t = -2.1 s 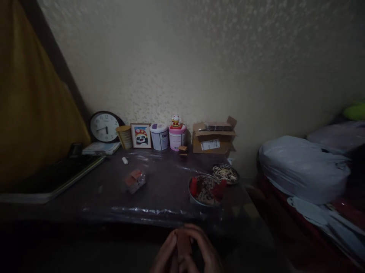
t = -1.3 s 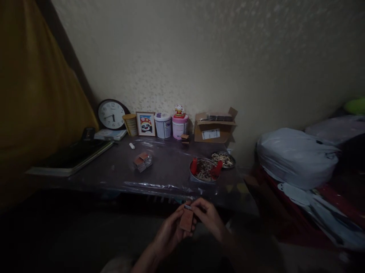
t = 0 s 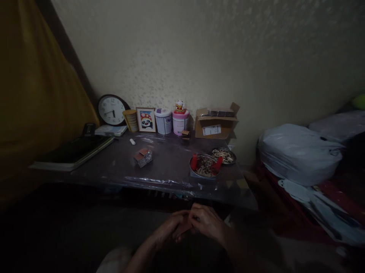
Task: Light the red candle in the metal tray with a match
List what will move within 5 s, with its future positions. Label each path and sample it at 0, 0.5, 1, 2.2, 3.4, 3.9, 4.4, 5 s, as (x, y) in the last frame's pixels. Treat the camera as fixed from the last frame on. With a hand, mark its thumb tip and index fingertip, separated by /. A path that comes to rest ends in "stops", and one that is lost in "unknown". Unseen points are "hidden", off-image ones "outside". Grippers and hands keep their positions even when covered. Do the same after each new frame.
small reddish-brown matchbox: (184, 224) (186, 216) (183, 208) (185, 217) (183, 208) (182, 206) stops
wooden matchstick: hidden hidden (192, 204) hidden (192, 199) (190, 197) (191, 196) (193, 194)
left hand: (185, 221)/(195, 215) (183, 217)/(190, 205) (181, 211)/(185, 195) (183, 215)/(189, 204) (183, 211)/(185, 194) (184, 205)/(181, 193) stops
right hand: (192, 219)/(191, 225) (196, 213)/(195, 215) (197, 203)/(193, 206) (197, 211)/(191, 214) (196, 198)/(195, 200) (193, 198)/(190, 198) (193, 199)/(186, 198) (197, 193)/(196, 193)

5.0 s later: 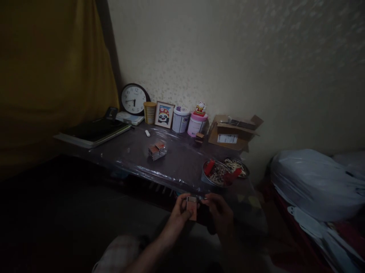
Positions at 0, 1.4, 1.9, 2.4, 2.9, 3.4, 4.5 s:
small reddish-brown matchbox: (192, 209) (195, 204) (195, 200) (195, 200) (196, 201) (198, 200) (176, 208)
left hand: (194, 209)/(190, 196) (192, 204)/(194, 199) (192, 202)/(193, 196) (193, 203)/(193, 197) (194, 203)/(194, 198) (195, 200)/(195, 197) (173, 209)/(176, 205)

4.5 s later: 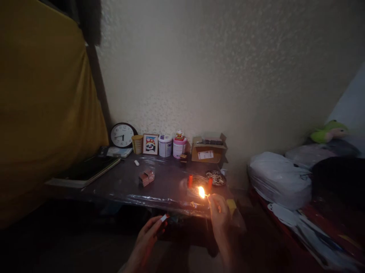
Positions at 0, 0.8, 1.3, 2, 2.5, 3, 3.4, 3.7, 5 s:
small reddish-brown matchbox: (164, 219) (155, 225) (155, 225) (155, 225) (155, 225) (154, 224) (154, 224) (155, 224) hidden
wooden matchstick: hidden (204, 183) (198, 178) (194, 175) (193, 176) (194, 175) (194, 175) (194, 175) (224, 185)
left hand: (161, 219)/(164, 218) (152, 226)/(155, 223) stops

